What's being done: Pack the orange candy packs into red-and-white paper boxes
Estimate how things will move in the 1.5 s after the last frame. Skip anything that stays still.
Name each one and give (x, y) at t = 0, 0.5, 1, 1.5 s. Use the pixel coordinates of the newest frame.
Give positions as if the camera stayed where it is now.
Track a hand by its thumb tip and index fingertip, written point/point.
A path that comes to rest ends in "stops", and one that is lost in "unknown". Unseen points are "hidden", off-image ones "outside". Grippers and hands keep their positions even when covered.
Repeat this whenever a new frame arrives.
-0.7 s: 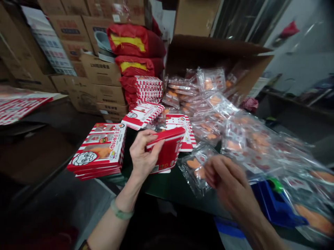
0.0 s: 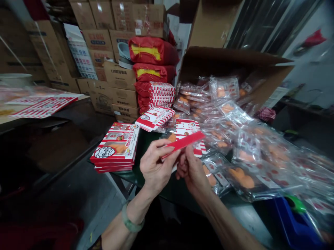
red-and-white paper box: (180, 147) (178, 144) (172, 166) (153, 171)
left hand: (174, 150)/(172, 149) (144, 147)/(142, 150) (157, 153)/(155, 153) (139, 151)/(141, 156)
right hand: (187, 147)/(183, 167) (206, 150)/(213, 145) (187, 159)/(185, 140) (191, 153)/(189, 137)

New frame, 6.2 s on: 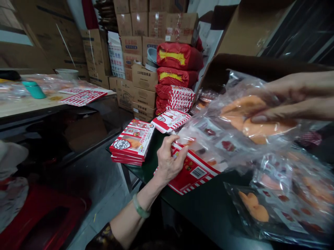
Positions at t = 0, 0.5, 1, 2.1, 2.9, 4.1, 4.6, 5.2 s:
clear pack of orange candy: hidden (233, 131) (211, 145) (198, 143) hidden (193, 154) (198, 157) (198, 155)
left hand: (185, 149)/(180, 140) (184, 150)/(174, 137) (183, 151)/(172, 135) (184, 151)/(174, 135) (184, 155)/(172, 136) (176, 154)/(172, 145) (176, 147)/(174, 148) (174, 145)/(172, 145)

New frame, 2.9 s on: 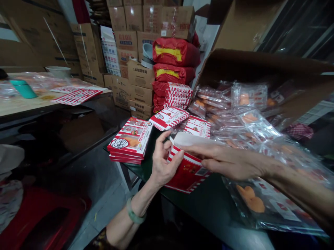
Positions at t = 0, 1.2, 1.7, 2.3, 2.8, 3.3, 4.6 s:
red-and-white paper box: (188, 167) (189, 163) (194, 164) (193, 162) (193, 161) (192, 158) (190, 156)
left hand: (184, 152)/(171, 134) (175, 151)/(171, 142) (175, 144)/(173, 145) (173, 142)/(171, 142) (172, 141)/(172, 140) (175, 142)/(173, 142) (197, 133)/(182, 141)
right hand: (199, 163)/(177, 155) (207, 164)/(207, 163) (217, 168)/(233, 156) (205, 158)/(207, 152) (203, 164)/(205, 157) (211, 160)/(228, 151) (208, 159)/(215, 153)

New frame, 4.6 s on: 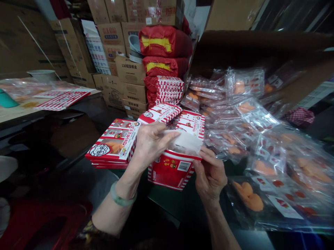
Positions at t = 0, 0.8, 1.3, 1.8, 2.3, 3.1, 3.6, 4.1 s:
red-and-white paper box: (173, 161) (171, 167) (172, 169) (174, 169) (173, 169) hidden hidden (180, 172)
left hand: (180, 133)/(163, 143) (164, 149)/(162, 141) (163, 144)/(161, 142) (164, 152)/(162, 152) (162, 155)/(159, 153) unknown
right hand: (195, 162)/(201, 155) (201, 160)/(194, 152) (198, 156)/(191, 151) (198, 152)/(191, 153) (195, 171)/(193, 158) outside outside outside

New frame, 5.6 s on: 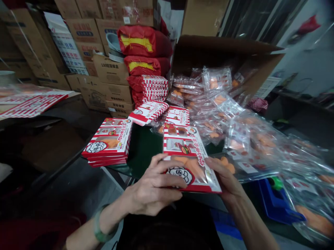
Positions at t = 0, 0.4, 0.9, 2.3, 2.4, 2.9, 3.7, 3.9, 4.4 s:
red-and-white paper box: (188, 157) (142, 138) (113, 132) stops
red-and-white paper box: (177, 116) (177, 116) (177, 120) (189, 125) (187, 129) (184, 137) (172, 129) (178, 138) (184, 138)
left hand: (175, 195)/(181, 196) (121, 144)/(123, 136) (97, 137)/(95, 140) (174, 118)/(165, 110) (175, 122)/(171, 125) (177, 126)/(173, 125) (180, 120)/(171, 130) (202, 127)/(186, 137) (182, 138)/(177, 138)
right hand: (206, 158)/(196, 156) (155, 147)/(153, 141) (175, 142)/(175, 136) (209, 95)/(209, 98) (203, 105)/(203, 106) (192, 121)/(196, 121) (193, 149)/(202, 145) (178, 149)/(186, 132) (186, 139)/(189, 137)

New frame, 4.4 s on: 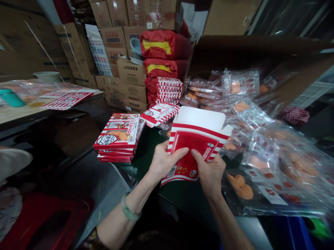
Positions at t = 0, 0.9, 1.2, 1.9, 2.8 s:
red-and-white paper box: (192, 146) (184, 156) (185, 149) (178, 153) (176, 151)
left hand: (187, 148)/(183, 146) (166, 136)/(162, 127) (167, 145)/(164, 133) (159, 137)/(167, 136) (166, 132)/(165, 131)
right hand: (193, 149)/(197, 147) (200, 149)/(201, 151) (197, 150)/(216, 140) (200, 150)/(199, 145) (198, 142)/(197, 141)

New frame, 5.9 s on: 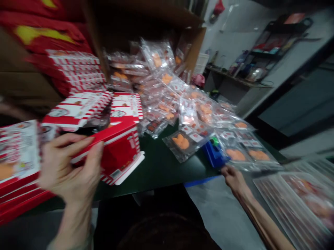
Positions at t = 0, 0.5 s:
right hand: (224, 166)/(227, 173) (105, 136)/(124, 152)

